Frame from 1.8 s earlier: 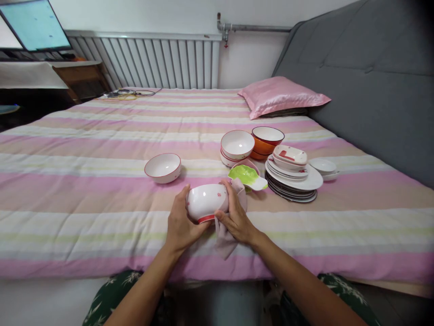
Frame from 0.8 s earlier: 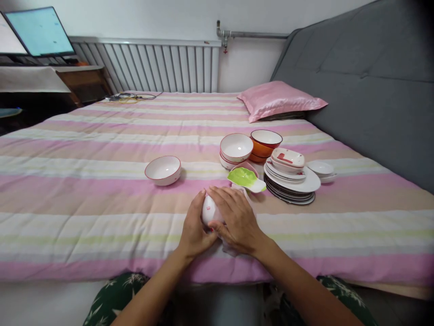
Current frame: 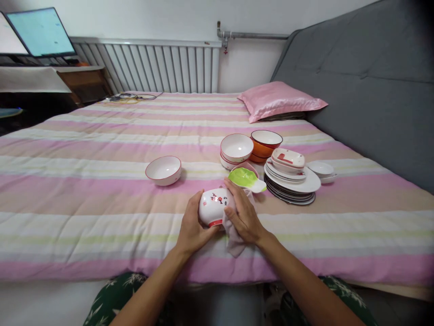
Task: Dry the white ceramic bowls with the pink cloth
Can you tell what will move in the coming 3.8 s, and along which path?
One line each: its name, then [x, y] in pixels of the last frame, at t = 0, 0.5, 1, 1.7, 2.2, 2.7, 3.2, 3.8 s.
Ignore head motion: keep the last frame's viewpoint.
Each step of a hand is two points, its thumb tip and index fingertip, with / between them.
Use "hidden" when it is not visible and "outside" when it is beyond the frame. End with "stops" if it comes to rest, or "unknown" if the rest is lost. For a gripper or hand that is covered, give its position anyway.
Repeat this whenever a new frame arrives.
pink cloth: [234, 230] [235, 226] [234, 234] [239, 226] [241, 214] [232, 219] [230, 219] [229, 227]
right hand: [225, 207]/[226, 181] [243, 198]/[233, 192] [226, 215]/[231, 189] [240, 205]/[234, 197] [253, 191]/[251, 186] [243, 202]/[232, 191] [229, 213]/[227, 189] [226, 204]/[224, 187]

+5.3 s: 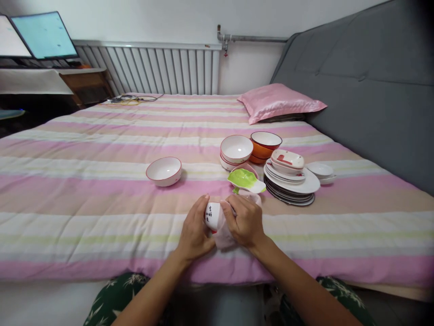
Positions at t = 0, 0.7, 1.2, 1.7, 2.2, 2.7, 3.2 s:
right hand: [224, 203]/[227, 212] [242, 195]/[240, 209] [237, 202]/[240, 217] [220, 205]/[227, 216] [231, 203]/[234, 215] [241, 198]/[242, 210] [237, 200]/[241, 214]

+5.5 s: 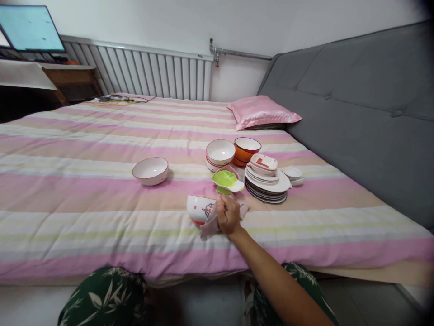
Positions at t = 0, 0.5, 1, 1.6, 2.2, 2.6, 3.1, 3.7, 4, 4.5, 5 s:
white bowl with red floral pattern: [202, 210] [202, 211] [201, 211] [195, 203] [194, 199] [197, 205] [202, 206] [197, 200] [199, 201] [196, 197] [195, 195]
pink cloth: [214, 223] [214, 222] [215, 223] [210, 206] [208, 203] [211, 207] [217, 205] [225, 204] stops
right hand: [219, 201]/[221, 211] [218, 201]/[221, 211] [218, 199]/[219, 210] [213, 195]/[215, 178] [198, 219]/[203, 194] [195, 219]/[189, 203] [214, 195]/[204, 187] [215, 195]/[213, 181] [208, 204]/[216, 181] [207, 203]/[214, 180] [202, 210]/[213, 181]

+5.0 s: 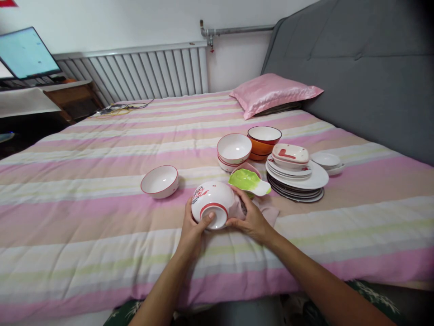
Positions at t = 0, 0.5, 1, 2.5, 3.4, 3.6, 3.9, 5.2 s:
white bowl with red floral pattern: [214, 205] [214, 205] [218, 212] [226, 223] [215, 213] [214, 213] [214, 213] [222, 214]
pink cloth: [252, 208] [252, 208] [255, 208] [254, 213] [256, 211] [256, 211] [256, 211] [240, 213]
left hand: [213, 212]/[199, 194] [213, 213]/[199, 195] [221, 226]/[201, 196] [234, 241]/[212, 204] [215, 228]/[198, 198] [213, 229]/[195, 194] [213, 229]/[197, 193] [230, 229]/[205, 197]
right hand: [225, 223]/[232, 184] [227, 222]/[232, 188] [234, 221]/[234, 204] [237, 220]/[239, 207] [225, 229]/[230, 197] [224, 231]/[228, 201] [223, 232]/[227, 201] [228, 227]/[233, 184]

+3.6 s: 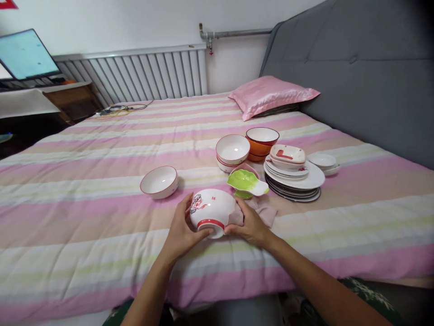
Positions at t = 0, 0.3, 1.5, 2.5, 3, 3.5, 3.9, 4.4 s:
pink cloth: [254, 210] [254, 210] [238, 213] [237, 211] [236, 212] [240, 212] [242, 212] [247, 211]
left hand: [212, 229]/[194, 194] [212, 229]/[196, 194] [229, 228]/[204, 197] [213, 225]/[204, 195] [209, 225]/[196, 195] [207, 224]/[192, 194] [206, 225]/[192, 194] [204, 226]/[207, 199]
right hand: [222, 231]/[226, 201] [222, 231]/[225, 201] [226, 227]/[231, 184] [223, 227]/[227, 188] [221, 228]/[225, 191] [219, 229]/[222, 194] stops

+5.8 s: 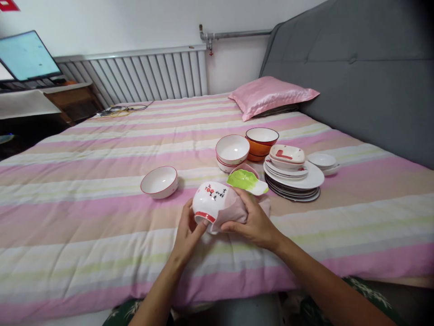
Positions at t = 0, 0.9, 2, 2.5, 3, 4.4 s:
white bowl with red floral pattern: [214, 205] [215, 202] [216, 204] [225, 206] stops
left hand: [207, 217]/[199, 196] [219, 228]/[201, 197] [218, 229]/[199, 198] [227, 231]/[207, 199] [236, 233]/[212, 197] [230, 228]/[207, 196]
right hand: [221, 227]/[227, 188] [213, 218]/[228, 188] [234, 212]/[239, 193] [231, 221]/[232, 202] [235, 202]/[232, 198] [225, 226]/[226, 210]

